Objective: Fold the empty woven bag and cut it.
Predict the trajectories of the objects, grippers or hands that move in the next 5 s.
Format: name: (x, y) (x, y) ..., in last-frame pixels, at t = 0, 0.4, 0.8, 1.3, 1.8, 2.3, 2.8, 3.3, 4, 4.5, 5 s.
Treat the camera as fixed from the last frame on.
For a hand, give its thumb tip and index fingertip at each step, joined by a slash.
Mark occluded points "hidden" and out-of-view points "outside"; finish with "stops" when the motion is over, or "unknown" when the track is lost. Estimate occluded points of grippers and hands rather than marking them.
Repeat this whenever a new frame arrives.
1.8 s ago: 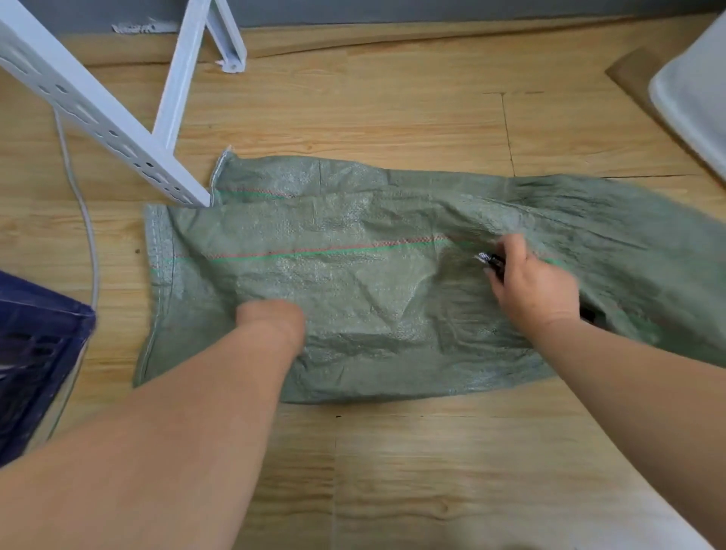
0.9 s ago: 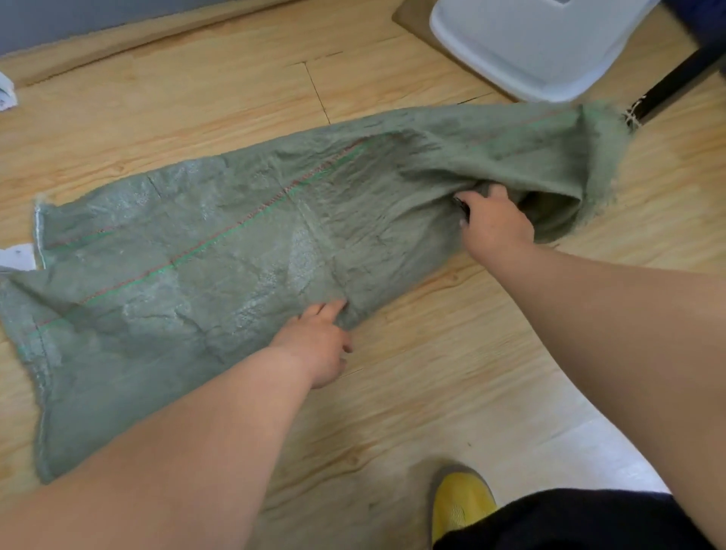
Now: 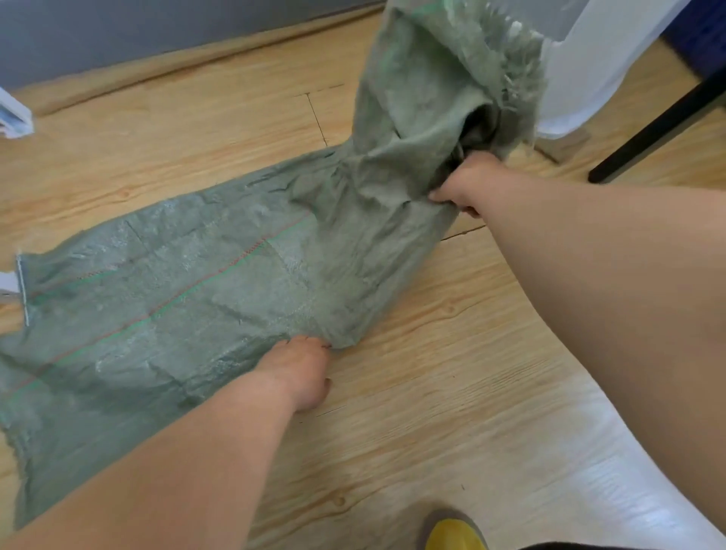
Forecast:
green woven bag: (278, 261) (298, 271) (250, 274) (67, 322) (94, 382) (127, 367) (190, 324) (193, 334) (269, 398) (245, 392) (184, 338)
black utility knife: (479, 291) (488, 311) (382, 234) (41, 438) (194, 395) (247, 396) (247, 379) (222, 413) (298, 350) (275, 370) (245, 292)
left hand: (332, 374)/(333, 340) (329, 384)/(349, 366) (310, 397)/(307, 334) outside outside outside (92, 480)/(103, 469) (58, 422)/(51, 423) (213, 436)/(252, 405) (151, 435)/(195, 403) (212, 402)/(200, 383)
right hand: (416, 184)/(444, 158) (487, 244)/(483, 257) (353, 185)/(360, 161) (41, 461)/(18, 441) (179, 427)/(178, 384) (242, 424)/(242, 386) (227, 389)/(199, 376) (180, 399)/(182, 355) (270, 316)/(269, 322) (250, 331)/(250, 345) (216, 268)/(230, 261)

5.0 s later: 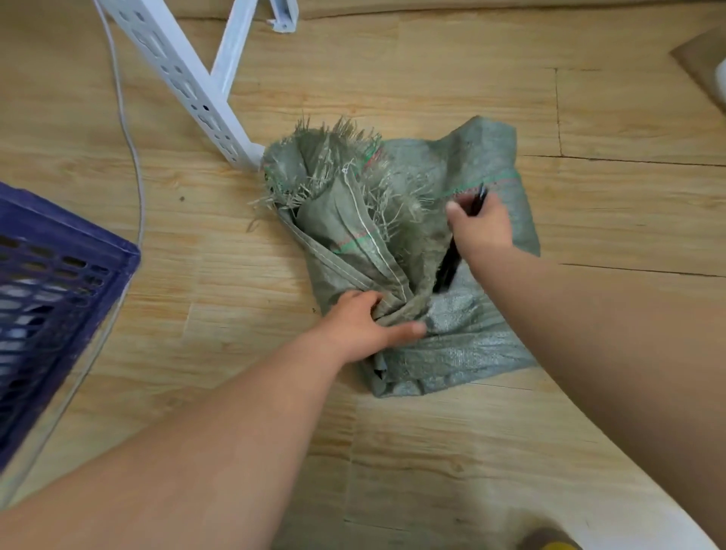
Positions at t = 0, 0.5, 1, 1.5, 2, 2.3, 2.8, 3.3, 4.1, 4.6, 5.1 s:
green woven bag: (408, 255) (408, 253) (400, 257) (402, 238) (411, 238) (415, 231) (433, 230) (435, 234) (385, 237) (391, 247) (407, 269)
black utility knife: (461, 238) (462, 235) (435, 252) (423, 251) (405, 246) (440, 230) (510, 198) (467, 256) (438, 229) (324, 201) (421, 220)
left hand: (433, 322)/(387, 301) (381, 299)/(311, 267) (340, 303)/(309, 265) (331, 272)/(310, 255) (320, 256)/(317, 217) (387, 267)/(403, 235) (452, 238)/(424, 255) (401, 268)/(399, 236) (397, 335)/(399, 284) (398, 338)/(399, 286) (389, 422)/(374, 392)
right hand: (451, 204)/(457, 203) (445, 243)/(459, 233) (434, 271)/(437, 259) (431, 275)/(432, 259) (411, 255)/(405, 235) (436, 258)/(427, 266) (512, 225)/(523, 191) (470, 261)/(466, 244) (447, 239)/(442, 220) (353, 218)/(331, 186) (430, 233)/(426, 215)

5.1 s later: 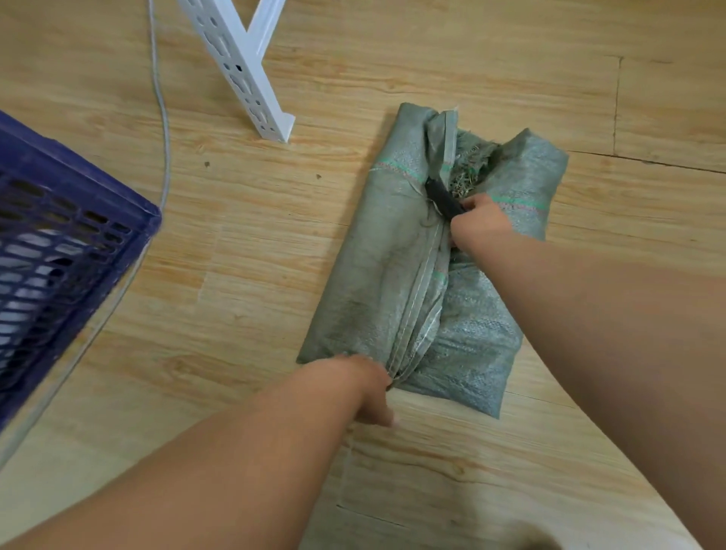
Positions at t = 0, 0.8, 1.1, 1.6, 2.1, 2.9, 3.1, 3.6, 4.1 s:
green woven bag: (431, 261) (419, 248) (431, 236) (465, 252) (472, 242) (470, 247) (467, 253) (467, 260) (440, 230)
black utility knife: (451, 210) (424, 247) (446, 263) (504, 265) (537, 214) (530, 232) (491, 268) (499, 260) (468, 282)
left hand: (395, 415)/(382, 383) (354, 272)/(367, 232) (391, 291)/(426, 227) (412, 362)/(459, 307) (460, 380)/(457, 333) (395, 355)/(423, 305) (395, 353)/(427, 309) (416, 356)/(431, 331) (395, 342)/(410, 317)
right hand: (460, 225)/(458, 205) (432, 260)/(429, 246) (442, 253)/(437, 236) (507, 268)/(499, 255) (549, 235)/(548, 207) (544, 248)/(543, 223) (506, 284)/(498, 265) (524, 277)/(509, 261) (485, 287)/(475, 277)

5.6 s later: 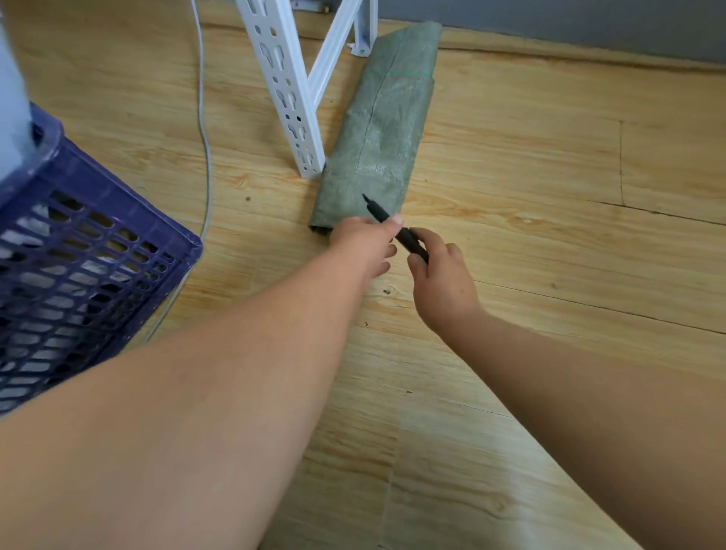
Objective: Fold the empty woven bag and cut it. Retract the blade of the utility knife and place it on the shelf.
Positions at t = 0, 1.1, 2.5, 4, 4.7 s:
green woven bag: (380, 130) (367, 121) stops
black utility knife: (402, 234) (428, 246) hidden hidden hidden
left hand: (400, 215)/(385, 222) (425, 243)/(435, 238) unknown
right hand: (416, 252)/(412, 223) (437, 266)/(411, 271) unknown

